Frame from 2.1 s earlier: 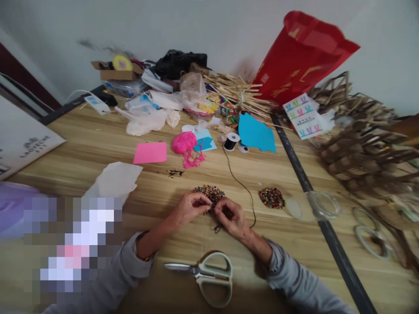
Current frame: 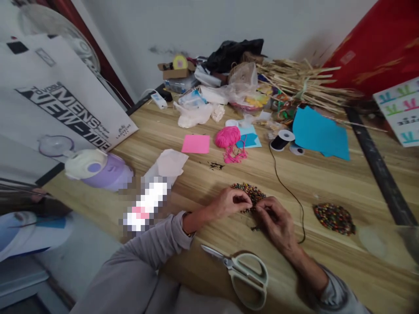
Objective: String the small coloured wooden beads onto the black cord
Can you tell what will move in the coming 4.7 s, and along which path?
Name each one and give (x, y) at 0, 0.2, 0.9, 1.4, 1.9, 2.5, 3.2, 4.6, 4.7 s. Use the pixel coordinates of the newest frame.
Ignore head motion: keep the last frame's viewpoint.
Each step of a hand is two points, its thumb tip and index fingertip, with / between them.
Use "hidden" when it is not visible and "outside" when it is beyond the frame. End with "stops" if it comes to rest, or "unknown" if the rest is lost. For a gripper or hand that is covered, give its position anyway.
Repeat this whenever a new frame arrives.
black cord: (303, 221) (306, 221) (306, 221) (306, 221) (308, 221) (315, 224) (319, 226) stops

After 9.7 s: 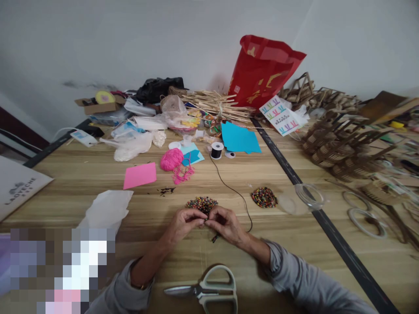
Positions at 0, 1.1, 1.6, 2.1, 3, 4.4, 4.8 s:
left hand: (206, 223)/(206, 219) (205, 221)/(204, 222) (204, 220)/(203, 221) (202, 226)/(204, 229) (202, 218)/(201, 217) stops

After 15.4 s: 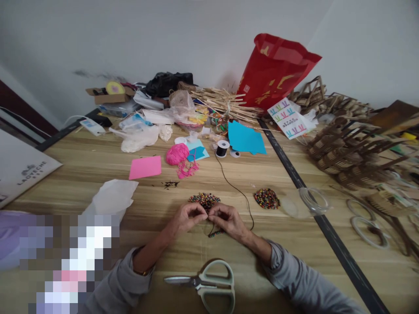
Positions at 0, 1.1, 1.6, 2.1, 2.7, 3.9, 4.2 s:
left hand: (208, 217)/(206, 219) (202, 219)/(203, 222) (203, 217)/(206, 219) (207, 217)/(208, 220) (206, 217)/(206, 219) (206, 211)/(204, 209) (207, 213)/(205, 209)
right hand: (209, 218)/(210, 220) (213, 211)/(215, 212) stops

